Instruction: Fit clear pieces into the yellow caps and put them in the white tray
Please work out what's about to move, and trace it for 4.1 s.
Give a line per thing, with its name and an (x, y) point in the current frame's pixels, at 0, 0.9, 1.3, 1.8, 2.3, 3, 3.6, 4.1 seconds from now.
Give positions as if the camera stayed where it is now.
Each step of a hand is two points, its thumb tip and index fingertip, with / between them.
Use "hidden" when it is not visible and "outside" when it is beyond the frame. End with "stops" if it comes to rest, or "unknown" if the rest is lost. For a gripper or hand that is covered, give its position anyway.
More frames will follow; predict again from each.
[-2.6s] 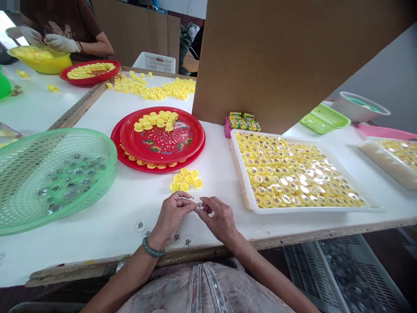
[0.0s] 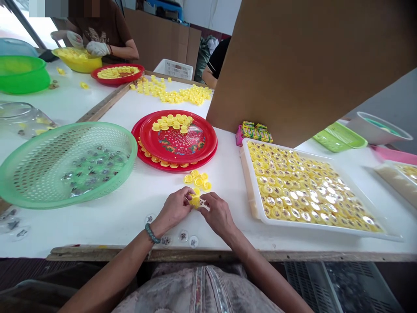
yellow cap: (195, 201) (199, 209) (199, 211) (253, 201) (294, 191) hidden hidden hidden
clear round piece: (203, 203) (200, 208) (220, 205) (249, 199) (293, 191) hidden hidden hidden
clear round piece: hidden hidden hidden (224, 210) (224, 210) (216, 208) (209, 206) (207, 205)
left hand: (192, 205)/(195, 195) (199, 207)/(196, 202) (202, 206)/(192, 205) (206, 204)/(196, 207) (206, 205)/(196, 207) (203, 206)/(198, 208) (205, 204)/(208, 202) (206, 204)/(207, 202)
right hand: (201, 207)/(199, 201) (203, 209)/(200, 212) (203, 210)/(201, 212) (250, 206)/(250, 199) (297, 195)/(293, 185) (220, 216)/(215, 212) (215, 204)/(213, 204) (210, 205)/(208, 208)

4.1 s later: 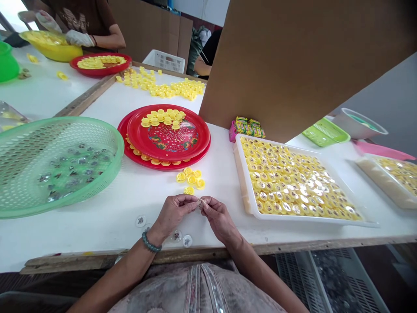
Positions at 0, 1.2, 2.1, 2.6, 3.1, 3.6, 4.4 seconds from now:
yellow cap: (189, 190) (189, 190) (189, 190) (189, 190) (195, 195) (200, 198) (198, 203)
left hand: (199, 203)/(201, 201) (199, 208)/(198, 201) (200, 207)/(199, 202) (197, 203)/(195, 205) (188, 195)/(193, 194) (194, 197)/(200, 198) (196, 204)/(200, 203)
right hand: (203, 204)/(202, 206) (200, 211)/(198, 202) (203, 208)/(205, 209) (196, 210)/(195, 201) (204, 203)/(201, 194) (203, 200)/(199, 196) (201, 206)/(204, 204)

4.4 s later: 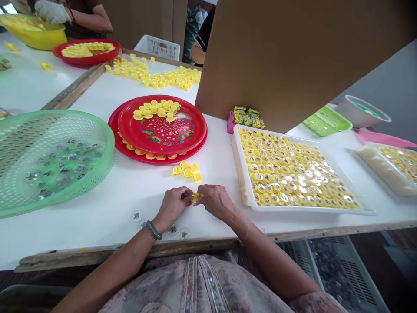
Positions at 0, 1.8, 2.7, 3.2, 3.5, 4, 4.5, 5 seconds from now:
yellow cap: (195, 197) (299, 176) hidden hidden hidden hidden hidden hidden
clear round piece: (196, 197) (294, 176) hidden hidden hidden hidden hidden hidden
clear round piece: (184, 234) hidden (189, 233) (194, 205) (191, 200) (202, 189) (192, 192) (188, 189)
left hand: (192, 198)/(196, 197) (198, 193)/(190, 189) (184, 198)/(181, 200) (192, 193)/(191, 196) (187, 189)/(189, 191) (186, 189)/(186, 190) (192, 190)/(195, 189) (187, 186)/(189, 190)
right hand: (198, 200)/(201, 198) (295, 184)/(293, 171) (191, 230)/(194, 232) (200, 207)/(196, 199) (194, 200)/(191, 204) (204, 191)/(199, 187) (194, 193)/(194, 191) (189, 195)/(188, 185)

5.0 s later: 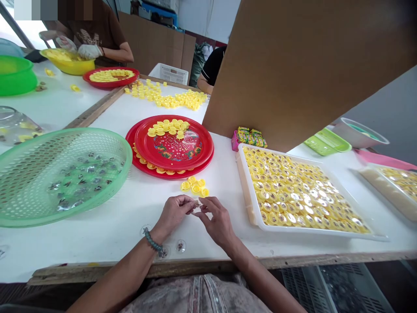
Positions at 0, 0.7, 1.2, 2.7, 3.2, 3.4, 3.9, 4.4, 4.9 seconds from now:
yellow cap: (186, 186) (187, 187) (195, 211) (196, 213) (308, 198) (308, 200) (303, 195) (304, 193) hidden
clear round piece: (197, 205) (203, 208) (202, 213) hidden (308, 198) (309, 200) (304, 195) (304, 193) hidden
left hand: (196, 202)/(197, 205) (189, 190)/(189, 181) (197, 217)/(197, 211) (201, 209)/(196, 202) stops
right hand: (198, 211)/(197, 201) (201, 215)/(200, 204) (204, 218)/(199, 210) (202, 217)/(198, 214) (307, 200)/(307, 193) (311, 203)/(311, 195) (304, 199)/(304, 191) (307, 203)/(303, 188) (311, 194)/(306, 183)

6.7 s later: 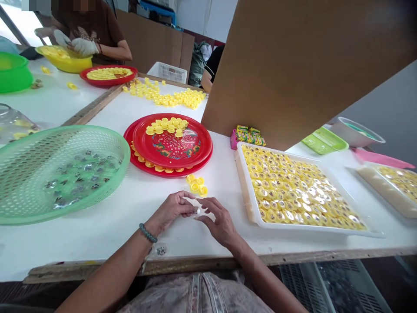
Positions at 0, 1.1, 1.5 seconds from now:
yellow cap: (195, 187) (197, 187) (192, 200)
clear round piece: (198, 211) (211, 207) (215, 212)
left hand: (196, 207)/(197, 199) (200, 193)/(204, 185) (195, 203)/(202, 193)
right hand: (198, 216)/(196, 204) (208, 212)/(207, 203) (209, 217)/(212, 208)

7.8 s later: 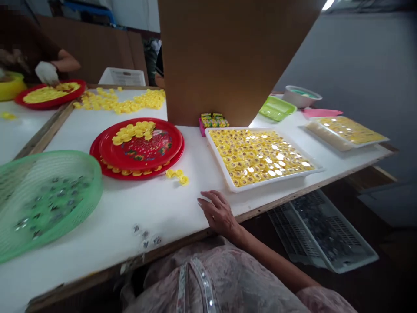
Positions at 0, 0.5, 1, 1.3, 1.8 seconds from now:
clear round piece: (136, 229) (165, 205) (188, 186) (186, 182) (183, 181)
right hand: (207, 209)/(199, 203) (143, 232)/(138, 237) (187, 191)/(186, 178) (186, 185)/(185, 179) (189, 184)/(183, 185)

